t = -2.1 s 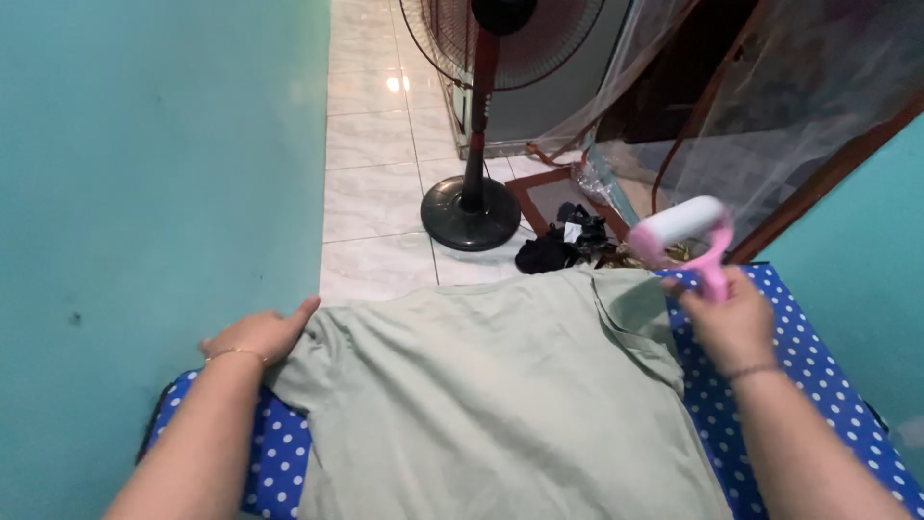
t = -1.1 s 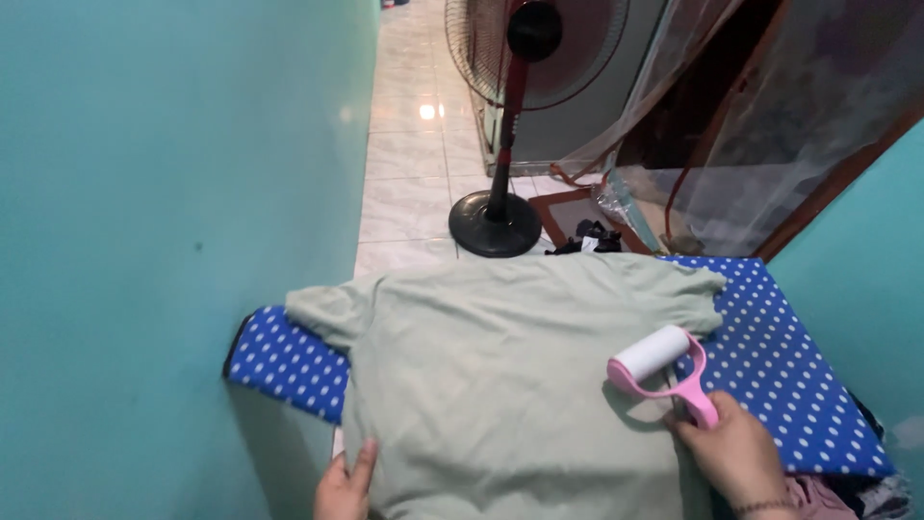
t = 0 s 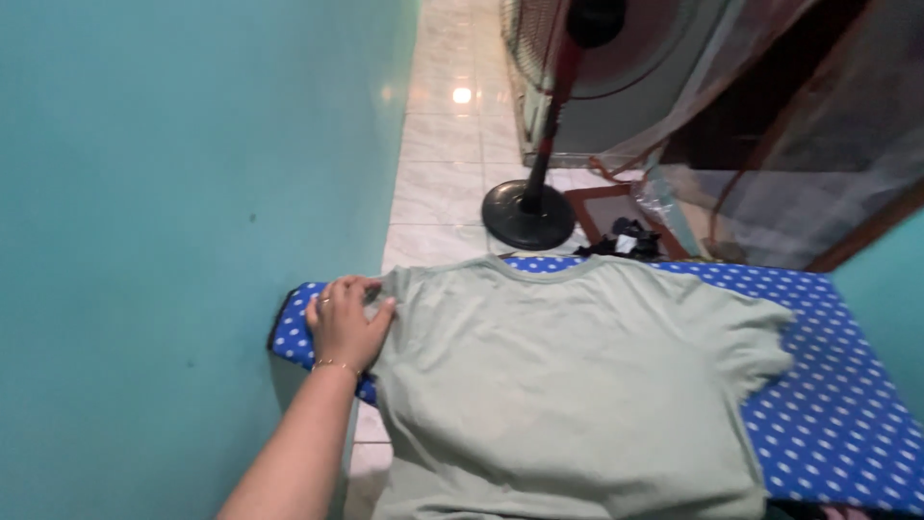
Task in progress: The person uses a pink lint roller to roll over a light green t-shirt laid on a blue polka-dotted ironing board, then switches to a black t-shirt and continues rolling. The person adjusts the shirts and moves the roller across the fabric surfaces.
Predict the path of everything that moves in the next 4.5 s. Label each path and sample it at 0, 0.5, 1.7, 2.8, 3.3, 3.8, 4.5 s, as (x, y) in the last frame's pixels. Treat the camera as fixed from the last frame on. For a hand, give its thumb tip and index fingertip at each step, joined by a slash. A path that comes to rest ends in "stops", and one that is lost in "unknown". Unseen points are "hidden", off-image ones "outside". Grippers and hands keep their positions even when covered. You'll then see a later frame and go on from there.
pink lint roller: hidden hidden (490, 289) (487, 286) (644, 384) (615, 356) (629, 370)
left hand: (393, 303)/(376, 284) (399, 289)/(374, 261) (406, 313)/(404, 286) (409, 308)/(398, 283) (411, 309)/(397, 280) (418, 315)/(393, 282) (415, 315)/(390, 282)
right hand: (749, 400)/(761, 387) (683, 333)/(687, 318) (518, 304)/(506, 291) (522, 306)/(508, 291) (697, 414)/(685, 393) (660, 383)/(647, 362) (678, 406)/(662, 381)

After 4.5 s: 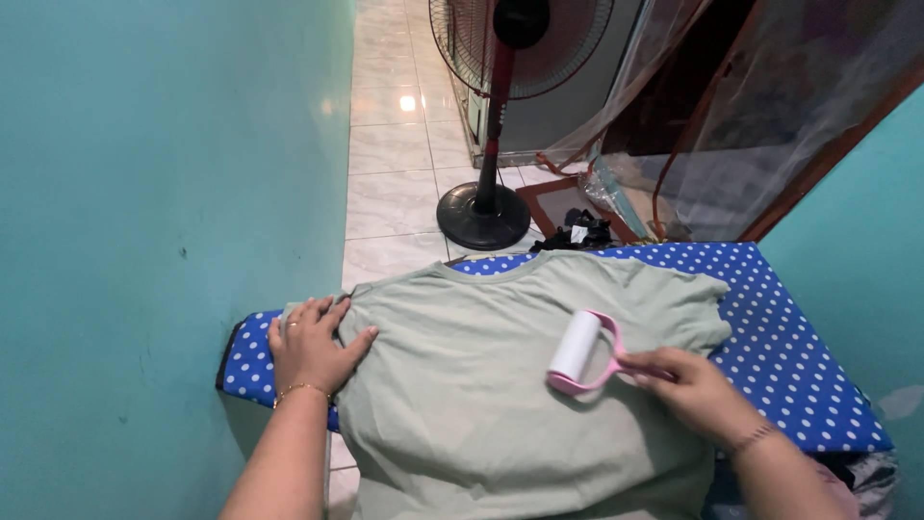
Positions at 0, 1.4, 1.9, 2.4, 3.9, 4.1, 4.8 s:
pink lint roller: (591, 355) (602, 311) (641, 330) (612, 285) (669, 349) (611, 373) (492, 342)
light green t-shirt: (527, 390) (524, 386) (520, 383) (525, 384) (527, 377) (533, 376) (523, 368)
left hand: (374, 332)/(345, 302) (378, 332)/(351, 302) (373, 329)/(344, 299) (381, 329)/(355, 301) (371, 331)/(346, 289) (358, 337)/(337, 293) (345, 330)/(318, 316)
right hand: (639, 383)/(623, 361) (644, 331)/(631, 313) (688, 354)/(676, 334) (646, 306)/(635, 288) (727, 366)/(713, 352) (662, 385)/(645, 368) (543, 342)/(521, 332)

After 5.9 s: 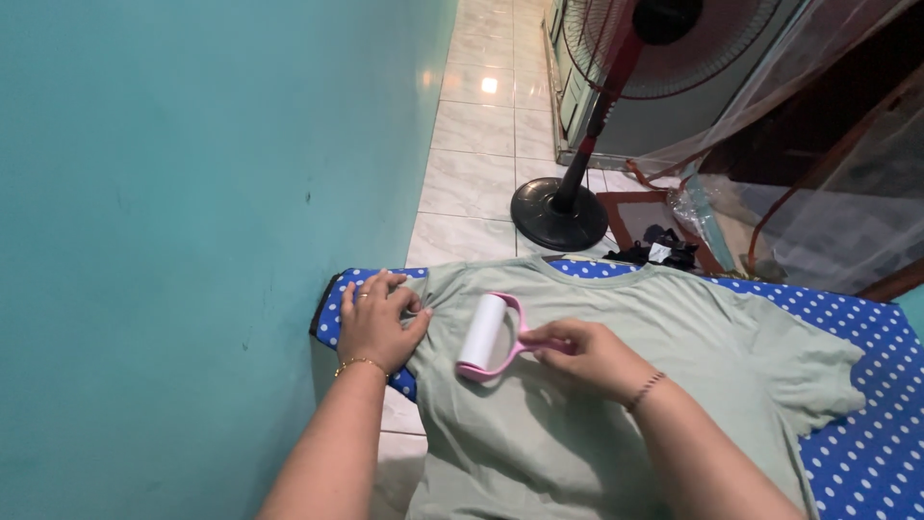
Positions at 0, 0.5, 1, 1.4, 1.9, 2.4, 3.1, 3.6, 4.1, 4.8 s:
pink lint roller: (497, 338) (691, 396) (583, 361) (778, 436) (665, 384) (697, 435) (609, 398) (489, 383) (729, 340) (820, 273)
light green t-shirt: (603, 402) (607, 405) (607, 408) (606, 407) (603, 407) (609, 404) (600, 398) (602, 395) (595, 396) (610, 372)
left hand: (428, 313)/(413, 314) (429, 313)/(413, 312) (427, 316)/(411, 312) (428, 312)/(412, 308) (427, 315)/(411, 311) (426, 309)/(410, 307) (426, 308)/(410, 308) (428, 312)/(413, 311) (433, 294)/(406, 271) (486, 223)/(465, 219)
right hand: (543, 357)/(524, 340) (738, 407)/(728, 395) (632, 379)/(615, 363) (836, 455)/(823, 441) (717, 409)/(706, 394) (756, 451)/(745, 441) (651, 404)/(644, 392) (539, 398)/(519, 377) (753, 386)/(769, 327) (810, 310)/(802, 314)

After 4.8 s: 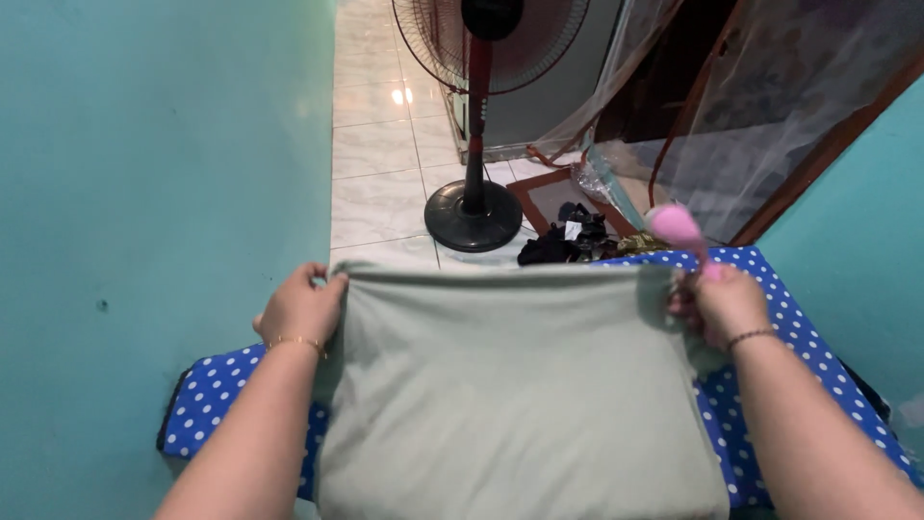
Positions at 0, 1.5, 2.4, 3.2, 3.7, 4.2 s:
pink lint roller: (681, 237) (707, 430) (761, 438) (405, 379) (506, 378) (357, 371)
light green t-shirt: (513, 393) (509, 440) (530, 446) (516, 404) (515, 401) (508, 398)
left hand: (343, 279)/(326, 277) outside/(345, 519) outside (333, 373)/(321, 379) (330, 367)/(322, 375) (316, 359)/(313, 377)
right hand: (682, 275)/(677, 280) (707, 500)/(711, 473) (761, 497)/(774, 473) (462, 394)/(433, 370) (554, 383)/(531, 364) (406, 387)/(386, 362)

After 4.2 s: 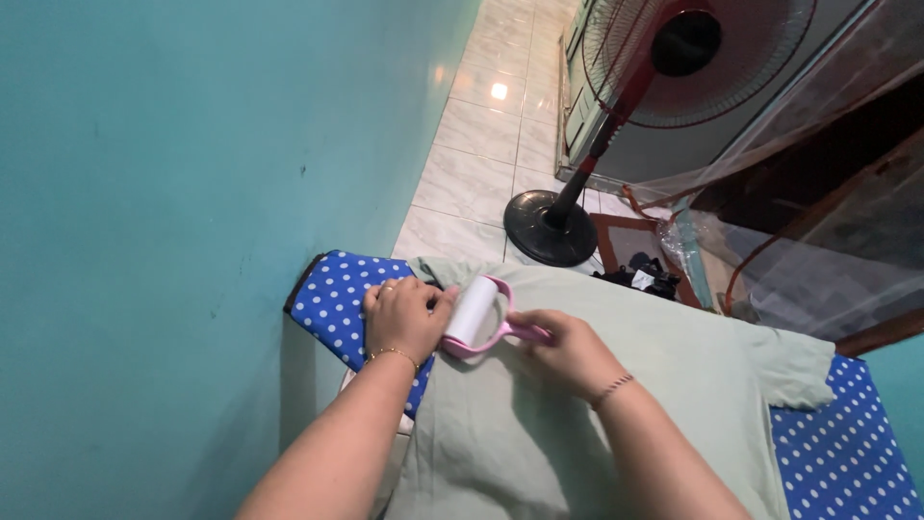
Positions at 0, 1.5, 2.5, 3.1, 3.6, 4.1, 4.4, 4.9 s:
pink lint roller: (484, 318) (548, 347) (636, 390) (611, 370) (776, 500) (696, 357) (776, 469) (641, 434)
light green t-shirt: (595, 402) (591, 417) (580, 420) (573, 420) (579, 419) stops
right hand: (524, 350)/(510, 321) (597, 375)/(576, 347) (678, 428)/(669, 396) (654, 415)/(646, 382) outside (720, 400)/(726, 371) outside/(831, 501) (694, 480)/(682, 444)

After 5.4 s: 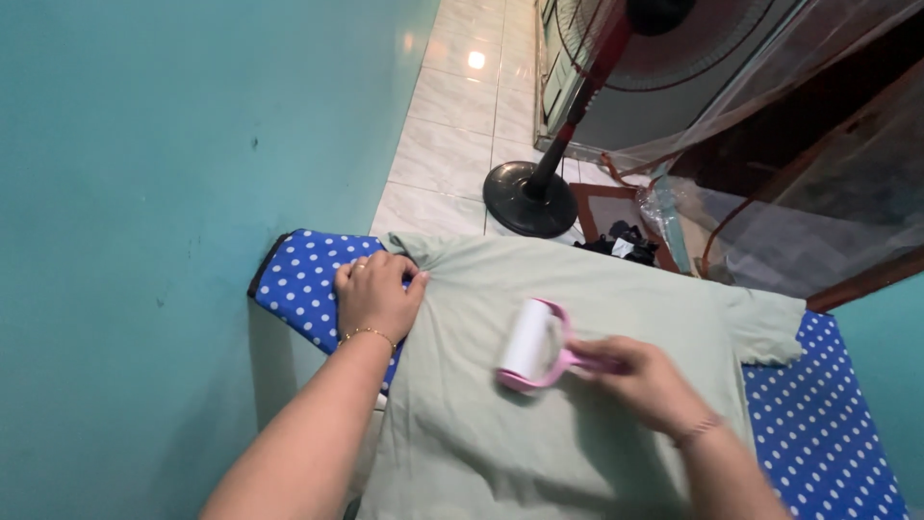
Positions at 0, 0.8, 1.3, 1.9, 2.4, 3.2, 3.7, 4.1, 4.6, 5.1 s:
pink lint roller: (540, 347) (488, 325) (433, 307) (470, 322) (529, 342) (655, 392) (551, 346) (728, 422) (631, 371) (704, 403)
light green t-shirt: (566, 383) (560, 376) (566, 377) (566, 382) (556, 383) (556, 392) (550, 394) stops
left hand: (425, 275)/(412, 277) (413, 271)/(406, 277) (389, 255)/(405, 262) (409, 259)/(404, 269) (443, 285)/(408, 298) (417, 283)/(404, 293) stops
right hand: (593, 378)/(573, 348) (532, 346)/(517, 319) (479, 332)/(463, 307) (519, 344)/(499, 317) (573, 370)/(559, 338) (701, 424)/(688, 393) (597, 375)/(581, 344) (777, 455)/(763, 420) (679, 408)/(666, 372) (750, 441)/(741, 404)

